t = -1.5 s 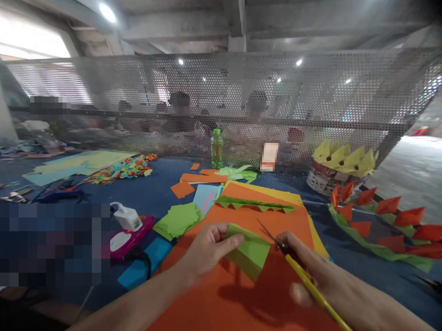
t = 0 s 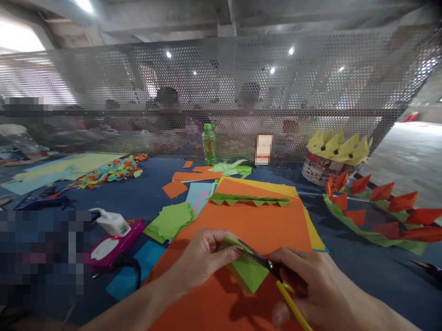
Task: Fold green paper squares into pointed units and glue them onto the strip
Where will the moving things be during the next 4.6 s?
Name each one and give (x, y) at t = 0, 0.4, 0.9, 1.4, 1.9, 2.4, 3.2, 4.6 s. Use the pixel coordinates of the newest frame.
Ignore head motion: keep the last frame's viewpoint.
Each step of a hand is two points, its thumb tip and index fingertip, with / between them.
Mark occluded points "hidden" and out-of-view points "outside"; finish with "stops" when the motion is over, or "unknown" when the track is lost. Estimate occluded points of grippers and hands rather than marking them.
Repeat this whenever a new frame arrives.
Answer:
small folded green paper: (247, 267) (247, 269) (248, 270) (249, 274) (253, 275) (253, 281) (254, 287) (255, 293)
left hand: (247, 252)/(246, 256) (247, 253)/(247, 256) (247, 253)/(248, 257) (247, 255)/(249, 258) (248, 252)/(253, 266) (251, 256)/(259, 265) (253, 259)/(264, 264) (254, 261)/(261, 273)
right hand: (270, 311)/(272, 277) (268, 308)/(272, 279) (269, 308)/(273, 281) (277, 288)/(273, 276) (268, 319)/(270, 273) (268, 311)/(270, 278) (262, 318)/(272, 279) (289, 284)/(275, 285)

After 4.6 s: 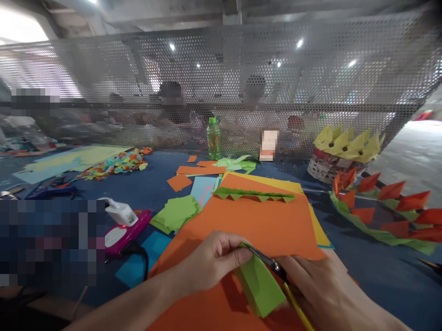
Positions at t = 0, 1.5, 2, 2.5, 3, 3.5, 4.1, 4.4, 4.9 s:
small folded green paper: (261, 283) (264, 291) (264, 287) (244, 242) (243, 237) (238, 227) (248, 230) (257, 247) (261, 257)
scissors with yellow and red handles: (287, 279) (284, 282) (291, 272) (351, 237) (347, 244) (353, 250) stops
left hand: (260, 253)/(267, 265) (262, 262)/(270, 274) (261, 259)/(262, 277) (239, 219)/(248, 226) (234, 217)/(246, 220) (227, 209)/(239, 210) (234, 217)/(252, 219) (251, 258)/(271, 265) (246, 256)/(242, 266)
right hand: (293, 277)/(279, 277) (295, 282)/(272, 271) (295, 268)/(282, 269) (346, 237)/(350, 242) (335, 229)/(329, 220) (286, 252)/(270, 257) (274, 242)/(267, 230) (280, 256)/(275, 265) (275, 254)/(272, 245)

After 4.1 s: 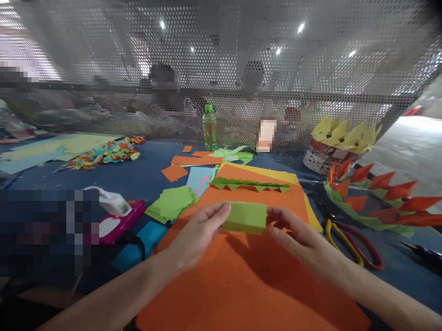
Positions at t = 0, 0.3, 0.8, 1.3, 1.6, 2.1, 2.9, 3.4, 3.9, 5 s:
small folded green paper: (244, 218) (253, 234) (257, 244) (257, 239) (257, 240) (258, 240) (258, 243) stops
left hand: (232, 205)/(249, 208) (247, 245)/(267, 250) (242, 242)/(239, 252) (250, 271)/(268, 260) (250, 271)/(274, 255) (253, 260)/(265, 256) (253, 242)/(252, 249) (261, 239)/(244, 248) (260, 238)/(242, 248) (260, 251)/(252, 260)
right hand: (270, 229)/(263, 218) (275, 242)/(271, 250) (270, 240)/(267, 232) (271, 241)/(267, 227) (270, 243)/(268, 228) (273, 247)/(269, 226) (266, 247)/(276, 254) (267, 245)/(277, 255) (269, 246)/(279, 256) (270, 246)/(278, 260)

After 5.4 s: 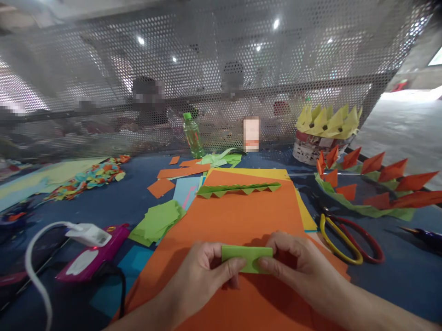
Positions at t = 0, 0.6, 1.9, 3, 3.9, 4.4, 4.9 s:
small folded green paper: (247, 258) (247, 259) (256, 268) (252, 260) (247, 302) (238, 243) (230, 228)
scissors with yellow and red handles: (340, 230) (340, 230) (340, 230) (340, 230) (340, 230) (310, 223) (331, 225)
left hand: (247, 259)/(243, 278) (245, 260)/(237, 283) (249, 278)/(238, 292) (244, 270)/(234, 280) (257, 270)/(263, 269) (238, 240)/(237, 241) (224, 220)/(228, 221)
right hand: (260, 257)/(273, 270) (259, 257)/(270, 271) (257, 279)/(283, 289) (261, 264)/(270, 278) (279, 285)/(264, 284) (299, 220)/(296, 225) (341, 228)/(333, 217)

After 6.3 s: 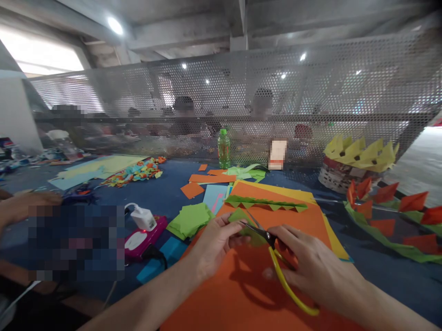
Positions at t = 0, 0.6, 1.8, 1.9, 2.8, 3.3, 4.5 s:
small folded green paper: (248, 227) (250, 229) (252, 232) (252, 233) (254, 236) (256, 237) (259, 242)
left hand: (242, 216)/(245, 217) (245, 218)/(247, 220) (250, 223)/(252, 219) (252, 224)/(253, 220) (243, 217)/(243, 221) (245, 220)/(244, 224) (249, 224)/(246, 226)
right hand: (267, 268)/(267, 240) (270, 267)/(271, 246) (279, 252)/(274, 247) (279, 250)/(273, 246) (281, 250)/(275, 248) (278, 250)/(277, 248) (267, 269)/(277, 255)

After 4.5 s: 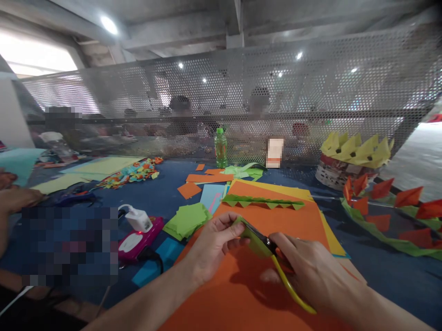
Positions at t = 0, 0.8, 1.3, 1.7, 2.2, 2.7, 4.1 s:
small folded green paper: (256, 241) (257, 242) (258, 244) (258, 245) (258, 245) (259, 246) (244, 227)
scissors with yellow and red handles: (280, 257) (282, 259) (282, 259) (282, 261) (284, 261) (283, 260) (286, 304)
left hand: (245, 223)/(242, 225) (251, 227)/(245, 229) (253, 231)/(246, 231) (253, 230)/(247, 231) (253, 231)/(247, 231) (254, 233)/(249, 233) (235, 209)/(238, 210)
right hand: (264, 268)/(274, 253) (267, 260)/(278, 258) (262, 281)/(277, 257) (261, 280)/(278, 261) (268, 263)/(281, 262) (266, 263)/(282, 261) outside

